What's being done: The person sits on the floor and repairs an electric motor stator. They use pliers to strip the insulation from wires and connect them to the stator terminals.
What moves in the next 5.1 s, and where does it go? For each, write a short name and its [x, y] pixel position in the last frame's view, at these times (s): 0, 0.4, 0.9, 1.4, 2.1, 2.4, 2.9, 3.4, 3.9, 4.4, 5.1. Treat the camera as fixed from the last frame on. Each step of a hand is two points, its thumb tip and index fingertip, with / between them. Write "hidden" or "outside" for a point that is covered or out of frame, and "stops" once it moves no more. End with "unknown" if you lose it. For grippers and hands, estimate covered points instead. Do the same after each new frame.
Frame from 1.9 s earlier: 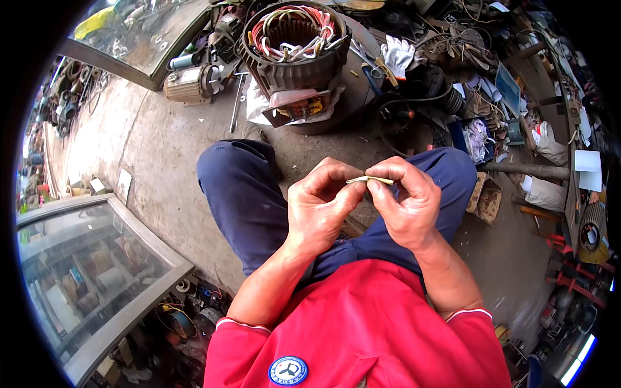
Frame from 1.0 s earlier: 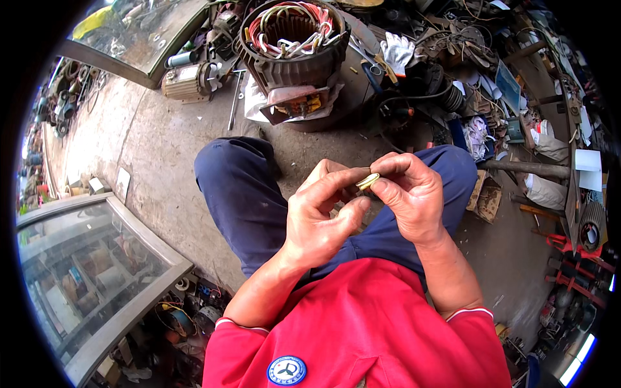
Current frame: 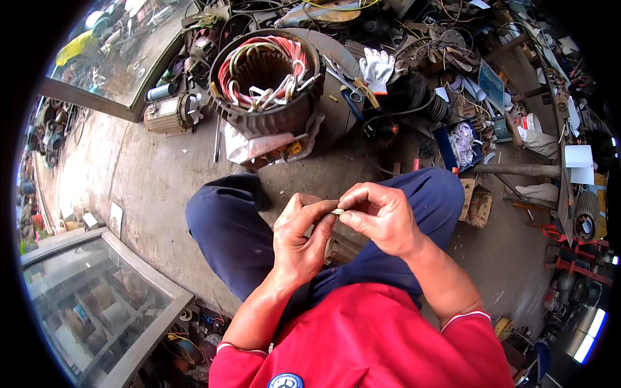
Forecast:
metal scissors: [345, 82] [343, 78] [349, 87] [352, 249] [360, 264] [353, 264] [395, 183] [435, 210] [353, 282] [341, 281] [344, 282]
pale yellow insulating sleeve: [338, 210] [305, 174] [296, 171] [308, 176] [317, 195] [310, 199] [362, 241] [356, 239] [292, 215] [288, 211] [300, 217]
left hand: [333, 217]/[334, 203] [296, 183]/[305, 173] [287, 180]/[298, 173] [297, 187]/[313, 172] [310, 207]/[314, 187] [306, 208]/[311, 192] [342, 245]/[355, 232] [356, 252]/[359, 238] [283, 222]/[296, 210] [276, 219]/[291, 203] [293, 229]/[305, 212]
right hand: [343, 214]/[344, 205] [363, 95]/[365, 94] [362, 97]/[361, 95] [380, 310]/[365, 277] [380, 318]/[368, 289] [372, 313]/[371, 294] [365, 254]/[373, 224] [362, 246]/[379, 224] [376, 331]/[366, 301] [373, 329]/[362, 302] [371, 331]/[362, 304]

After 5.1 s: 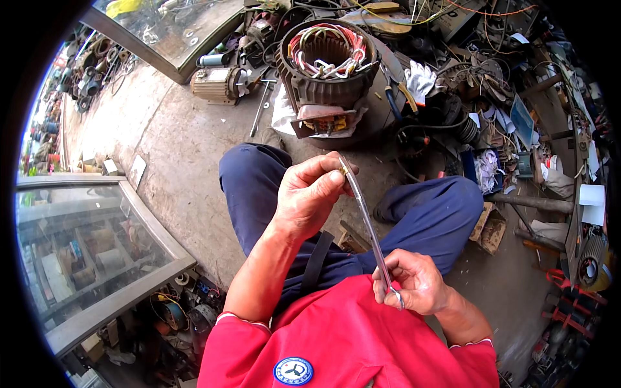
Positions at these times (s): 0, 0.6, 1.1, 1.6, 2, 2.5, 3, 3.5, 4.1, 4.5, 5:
metal scissors: [373, 234] [370, 226] [399, 155] [391, 100] [380, 89] [380, 89] [380, 89] [380, 89] hidden hidden hidden
pale yellow insulating sleeve: [343, 169] [346, 167] [332, 159] [331, 153] [334, 154] [364, 168] [381, 159] [413, 89] [391, 72] [379, 72] [389, 72]
left hand: [334, 178]/[347, 167] [336, 172]/[346, 163] [317, 153]/[345, 144] [325, 151]/[339, 139] [325, 151]/[336, 145] [354, 163]/[363, 157] [371, 154]/[378, 158] [379, 108]/[374, 81] [378, 112]/[367, 74] stops
right hand: [383, 303]/[377, 277] [379, 298]/[380, 276] [393, 194]/[395, 193] [390, 118]/[400, 113] [377, 132]/[380, 129] [362, 175]/[367, 167] [378, 164]/[386, 159] [408, 93]/[407, 90] [394, 80]/[392, 68] [390, 75]/[384, 67] [397, 76]/[394, 67]

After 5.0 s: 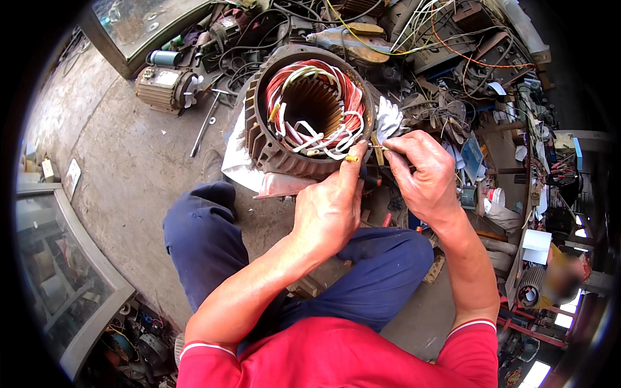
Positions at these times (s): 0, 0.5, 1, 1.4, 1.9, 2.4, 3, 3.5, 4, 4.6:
right hand: [390, 154]/[391, 144] [386, 150]/[382, 148] [387, 154]/[387, 144] [385, 151]/[380, 155] [380, 151]/[381, 153] [380, 156]/[383, 144] [378, 158]/[381, 145] [374, 150]/[377, 161] [376, 152]/[382, 147] [379, 154]/[383, 143]

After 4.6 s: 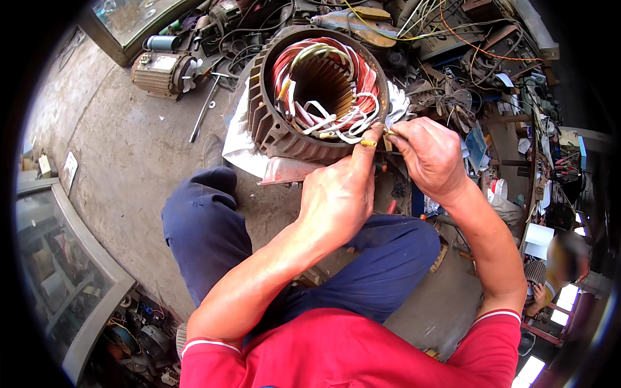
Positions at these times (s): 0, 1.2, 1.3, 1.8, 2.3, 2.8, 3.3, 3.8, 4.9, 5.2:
pale yellow insulating sleeve: hidden hidden hidden hidden [371, 225] [390, 246] [382, 245] [395, 227] [391, 160] [384, 152]
left hand: [363, 175]/[372, 121] [365, 172]/[376, 121] [365, 172]/[376, 121] [363, 172]/[372, 124] [381, 191]/[391, 171] [372, 218]/[384, 204] [377, 252]/[380, 243] [375, 219]/[383, 218] [356, 167]/[367, 137] [357, 166]/[368, 138]
right hand: [392, 140]/[397, 129] [392, 132]/[391, 146] [389, 140]/[393, 132] [384, 134]/[386, 145] [380, 246]/[397, 220] [383, 252]/[394, 245] [380, 250]/[381, 241] [378, 235]/[399, 222] [389, 167]/[394, 156] [387, 158]/[391, 148]

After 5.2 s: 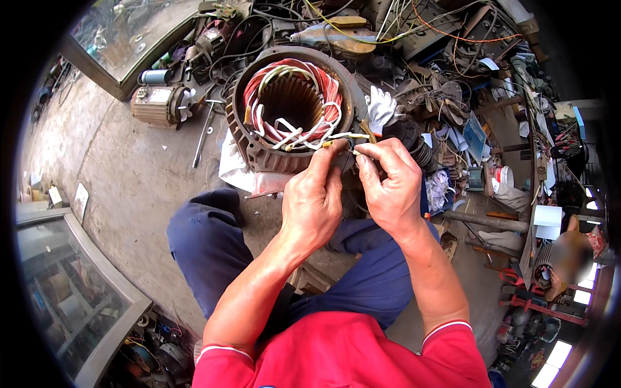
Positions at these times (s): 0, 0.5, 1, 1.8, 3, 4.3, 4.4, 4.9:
pale yellow insulating sleeve: [357, 153] [357, 149] [354, 153] [339, 146] [341, 146] stops
left hand: [335, 171]/[341, 143] [335, 169]/[341, 141] [338, 168]/[344, 141] [325, 172]/[329, 142] [329, 174]/[333, 143] [332, 178]/[330, 150] [329, 189]/[329, 161] [297, 248]/[310, 188]
right hand: [361, 159]/[363, 148] [360, 153]/[360, 149] [357, 157]/[356, 152] [346, 152]/[350, 142] [352, 150]/[353, 143] [355, 161]/[364, 147] [345, 199]/[352, 183] [308, 257]/[310, 246]

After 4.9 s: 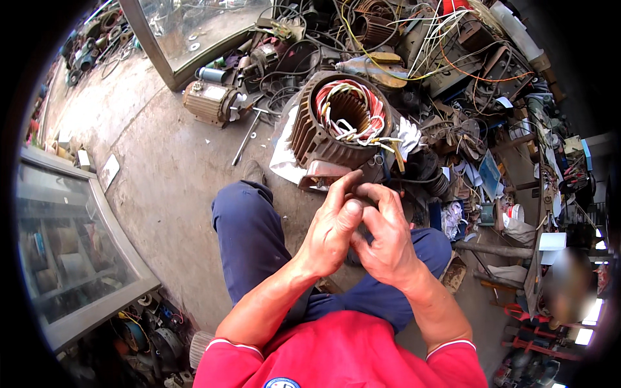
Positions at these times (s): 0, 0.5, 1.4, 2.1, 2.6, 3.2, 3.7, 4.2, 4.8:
yellow insulating sleeve: hidden [362, 213] [357, 199] [367, 120] [355, 114] [354, 123] [348, 127] stops
left hand: [353, 202]/[357, 174] [359, 223]/[360, 203] [344, 196]/[352, 194] [341, 136]/[338, 128] [341, 136]/[339, 129] [346, 139]/[341, 128] stops
right hand: [350, 227]/[355, 214] [364, 223]/[369, 214] [358, 203]/[366, 195] [367, 120]/[368, 117] [357, 113]/[356, 110] [360, 124]/[359, 121] [354, 127]/[357, 120] [353, 125]/[353, 118] [354, 128]/[363, 124]

